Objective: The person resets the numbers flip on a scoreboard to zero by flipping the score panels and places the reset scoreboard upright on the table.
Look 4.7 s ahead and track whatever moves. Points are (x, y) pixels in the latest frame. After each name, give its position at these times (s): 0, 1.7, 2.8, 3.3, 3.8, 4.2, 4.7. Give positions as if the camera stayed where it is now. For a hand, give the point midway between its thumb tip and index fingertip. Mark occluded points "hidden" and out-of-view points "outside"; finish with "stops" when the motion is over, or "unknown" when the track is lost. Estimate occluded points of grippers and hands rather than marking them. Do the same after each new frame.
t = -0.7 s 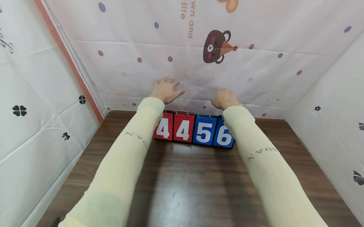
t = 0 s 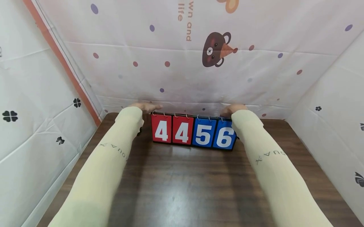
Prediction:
blue 6/5 number card: hidden hidden hidden hidden hidden (221, 115) (224, 107)
left hand: (157, 106) (156, 114) (155, 114) (157, 118) stops
right hand: (232, 111) (231, 119) unknown

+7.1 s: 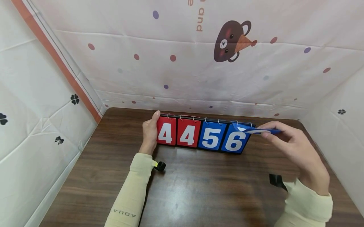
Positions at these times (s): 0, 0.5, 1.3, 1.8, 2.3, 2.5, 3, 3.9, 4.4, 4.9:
blue 6/5 number card: (254, 131) (244, 139) (237, 142) (235, 136) (234, 129) (233, 132) stops
right hand: (265, 134) (251, 151) (241, 154) (238, 148) (237, 138) (239, 130) (239, 107) unknown

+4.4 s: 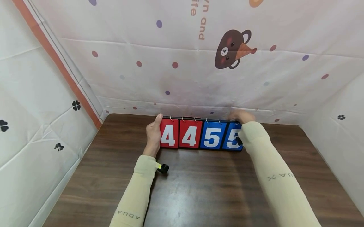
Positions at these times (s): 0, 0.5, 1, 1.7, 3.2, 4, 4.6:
blue 5/4 number card: hidden (229, 117) (230, 115) (235, 109) (251, 111) (255, 122) (240, 135)

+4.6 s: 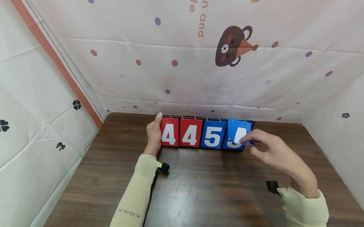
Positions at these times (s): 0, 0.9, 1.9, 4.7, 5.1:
right hand: (249, 146) (243, 153) (249, 123) (232, 117) (233, 117)

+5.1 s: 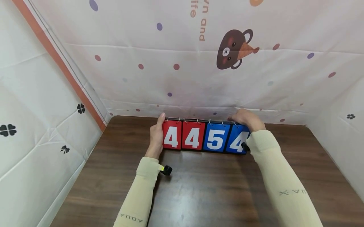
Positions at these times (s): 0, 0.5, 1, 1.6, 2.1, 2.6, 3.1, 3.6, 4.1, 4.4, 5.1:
blue 4/3 number card: hidden (229, 120) (231, 114) (232, 114) (233, 111) (239, 105) (250, 104) (253, 110) (259, 122) (251, 131) (241, 140)
right hand: (235, 119) (237, 117) (240, 112) (241, 113) (244, 107) (251, 97) (262, 90) (264, 101) (270, 123) (264, 136) (244, 157)

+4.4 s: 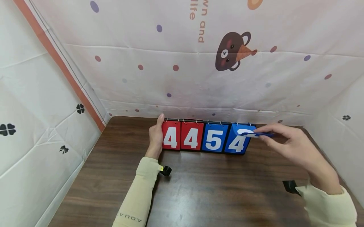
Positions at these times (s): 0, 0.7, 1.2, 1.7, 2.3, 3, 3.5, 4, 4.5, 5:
blue 4/3 number card: (249, 132) (239, 141) (239, 141) (238, 141) (238, 139) (237, 142) stops
right hand: (262, 137) (242, 157) (239, 158) (238, 156) (237, 154) (232, 124) (231, 112) (233, 119) (235, 121) (234, 122)

